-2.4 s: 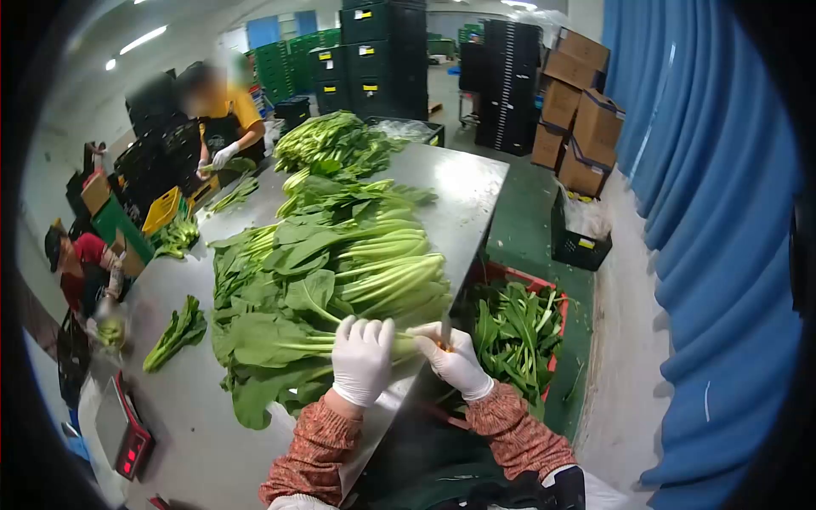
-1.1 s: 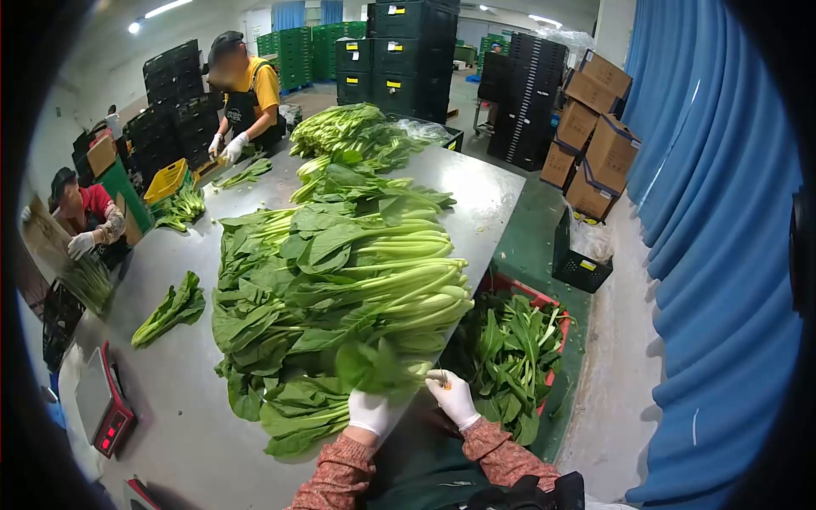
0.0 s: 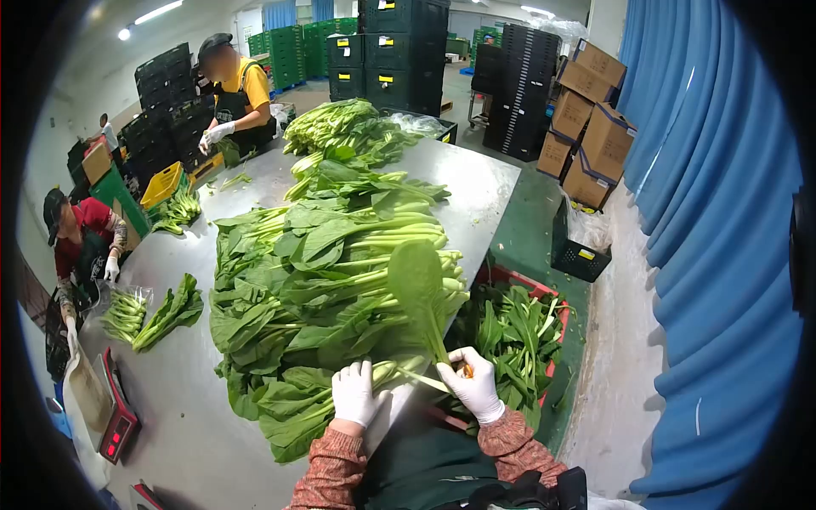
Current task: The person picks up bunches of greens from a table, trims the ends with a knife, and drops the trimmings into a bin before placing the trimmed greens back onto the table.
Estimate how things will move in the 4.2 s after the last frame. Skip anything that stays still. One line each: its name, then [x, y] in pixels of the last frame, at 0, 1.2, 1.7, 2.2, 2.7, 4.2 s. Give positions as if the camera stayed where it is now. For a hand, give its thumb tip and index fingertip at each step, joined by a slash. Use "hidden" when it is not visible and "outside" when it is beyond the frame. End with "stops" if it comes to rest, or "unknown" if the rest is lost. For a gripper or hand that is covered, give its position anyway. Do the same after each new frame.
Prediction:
knife with orange handle: [465, 368] [539, 354] [513, 369] [510, 381] [557, 369] [578, 324]
bunch of leafy greens: [423, 303] [513, 293] [421, 307] [384, 324] [445, 368] [529, 370]
left hand: [389, 394]/[367, 360] [457, 404]/[451, 368] [477, 396]/[475, 384] [479, 386]/[475, 367] [513, 399]/[512, 360] [551, 334]/[554, 340]
right hand: [441, 365]/[449, 362] [508, 349]/[517, 346] [483, 380]/[486, 359] [484, 384]/[479, 377] [542, 357]/[537, 355] [561, 324]/[548, 322]

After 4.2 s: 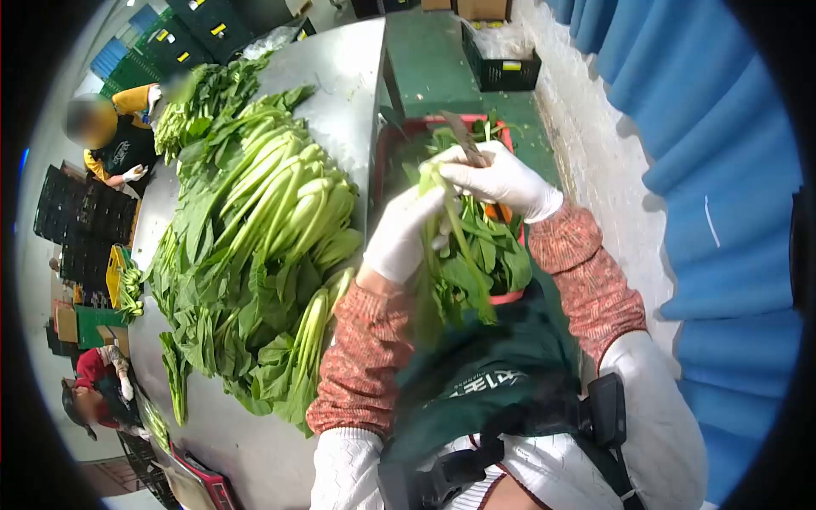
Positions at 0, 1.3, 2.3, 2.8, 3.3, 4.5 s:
knife with orange handle: [474, 159] [371, 271] [450, 214] [456, 191] [408, 234] [417, 209]
bunch of leafy greens: [433, 249] [291, 346] [338, 250] [352, 274] [236, 362] [270, 329]
left hand: [438, 190]/[454, 192] [321, 324]/[306, 307] [392, 240]/[387, 208] [224, 241]/[234, 233] [161, 385]/[150, 366] [314, 300]/[304, 284]
right hand: [445, 172]/[432, 174] [359, 280]/[362, 267] [438, 212]/[426, 196] [445, 193]/[453, 204] [396, 242]/[394, 243] [400, 235]/[384, 209]

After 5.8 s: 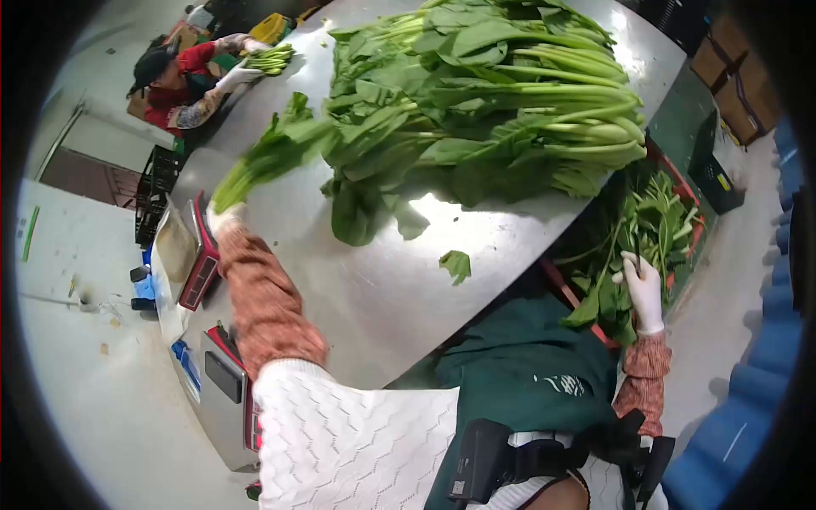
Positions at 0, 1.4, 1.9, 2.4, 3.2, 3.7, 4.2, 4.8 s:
knife with orange handle: [637, 265] [639, 281] [653, 264] [677, 250] [717, 233] [658, 129] [691, 164] [706, 209]
bunch of leafy greens: [270, 156] [289, 152] stops
bunch of leafy greens: hidden [566, 123] [586, 167] [630, 253] [658, 267] [558, 184] [567, 113] [649, 190]
left hand: [215, 201]/[223, 193] [588, 127]/[603, 106] [602, 175]/[614, 148] [658, 239]/[661, 217] [693, 257]/[694, 236] [600, 180]/[605, 165] [606, 122]/[617, 93] [702, 222]/[718, 199]
right hand: [628, 261]/[625, 254] [634, 277]/[644, 268] [641, 261]/[651, 244] [681, 256]/[690, 230] [706, 227]/[695, 220] [637, 132]/[643, 136] [675, 162]/[668, 142] [712, 226]/[719, 203]

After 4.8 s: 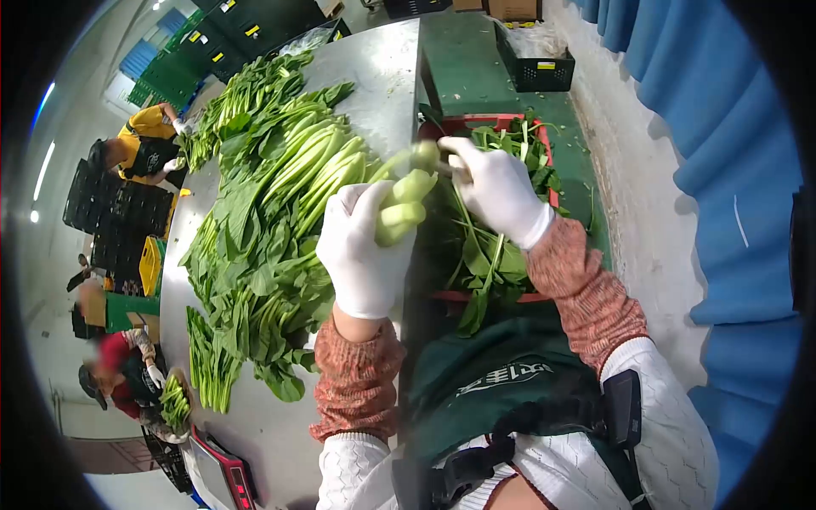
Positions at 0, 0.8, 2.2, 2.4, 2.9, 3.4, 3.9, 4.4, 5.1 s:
knife with orange handle: [446, 166] [485, 172] [472, 230] [482, 232] [502, 232] [490, 233] [464, 208] [480, 184] [366, 152]
bunch of leafy greens: [376, 223] [363, 253] [214, 366] stops
bunch of leafy greens: hidden hidden [293, 244] [290, 231] [267, 241] [189, 271] [382, 257] [425, 253] [308, 334]
left hand: [402, 213]/[386, 189] [228, 250]/[242, 225] [294, 285]/[287, 274] [325, 210]/[319, 194] [259, 214]/[240, 201] [179, 257]/[146, 231] [425, 216]/[412, 194] [440, 223]/[438, 209] [322, 314]/[314, 309]
right hand: [466, 168]/[453, 146] [469, 176]/[468, 177] [461, 236]/[459, 233] [471, 238]/[470, 236] [491, 238]/[488, 238] [476, 235]/[471, 231] [457, 208]/[449, 197] [453, 202]/[435, 196] [365, 161]/[372, 153]

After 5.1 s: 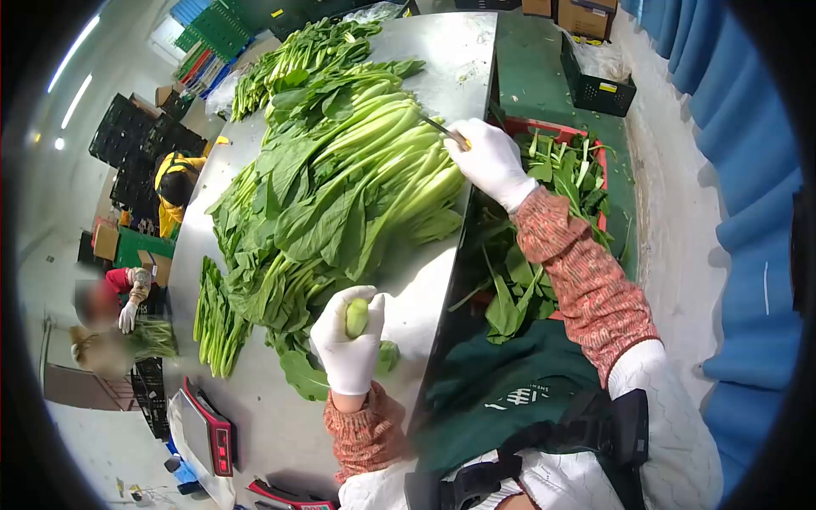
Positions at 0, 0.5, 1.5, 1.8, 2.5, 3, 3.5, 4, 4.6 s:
knife with orange handle: [450, 134] [480, 125] [442, 121] [499, 124] [567, 171] [534, 209] [574, 229] [593, 240] [564, 258]
bunch of leafy greens: [354, 319] [364, 318] [368, 302] [411, 222] [469, 228] [502, 250] [331, 302] [215, 329] [235, 334]
leafy green stalk: [363, 178] [360, 203] [318, 182] [343, 215] hidden hidden hidden hidden hidden
large loose green leaf: [303, 375] [303, 375] [303, 375] [303, 375] [303, 375] [303, 375] [303, 375] [303, 375] [328, 390]
left hand: [376, 300]/[370, 293] [381, 301]/[373, 291] [389, 270]/[377, 251] [443, 200]/[423, 169] [402, 153]/[404, 139] [487, 183]/[494, 183] [222, 278]/[238, 267] [184, 363]/[200, 354] [383, 362]/[319, 352]
right hand: [448, 143]/[455, 137] [455, 146]/[455, 144] [403, 147]/[413, 120] [464, 158]/[463, 141] [562, 173]/[559, 174] [505, 217]/[507, 199] [565, 204]/[574, 197] [581, 246]/[581, 246] [558, 263]/[557, 254]

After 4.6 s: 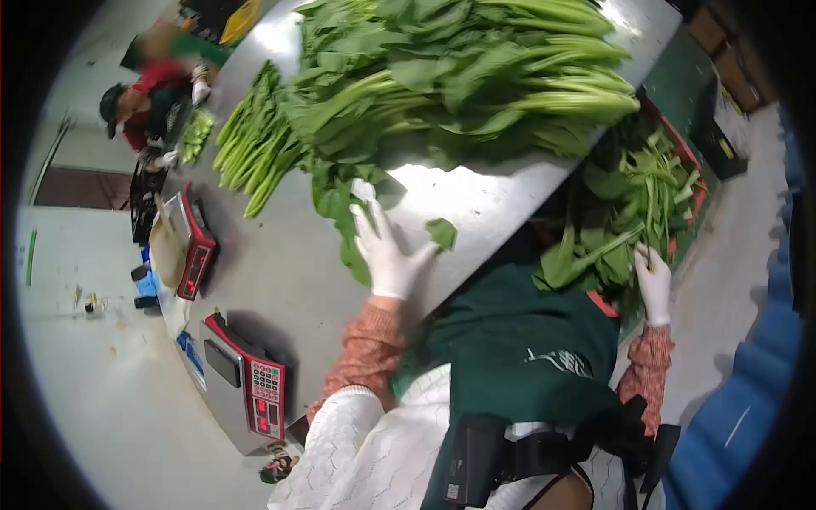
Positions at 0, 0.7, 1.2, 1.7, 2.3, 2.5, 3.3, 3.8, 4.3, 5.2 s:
knife with orange handle: [645, 255] [643, 275] hidden hidden hidden [640, 7] [675, 176] [703, 195] [691, 197] [636, 24]
large loose green leaf: [356, 249] [650, 201] hidden hidden hidden hidden hidden hidden hidden hidden
leafy green stalk with thick base: hidden hidden hidden outside outside outside [628, 146] [667, 172] [636, 187] [406, 108]
left hand: [433, 245]/[369, 200] [621, 198]/[621, 164] [533, 214]/[536, 199] [537, 215]/[537, 198] [536, 220]/[533, 199] [546, 182]/[547, 156] [636, 159]/[644, 119] [664, 190]/[669, 133] [637, 220]/[646, 184] [470, 104]/[467, 54]
right hand: [639, 255]/[640, 247] [634, 266]/[632, 262] [570, 224]/[574, 213] [594, 247]/[593, 239] [597, 9]/[607, 21] [609, 7]/[619, 19] [679, 185]/[687, 156] [693, 185]/[689, 152] [667, 204]/[665, 157] [636, 28]/[630, 17]

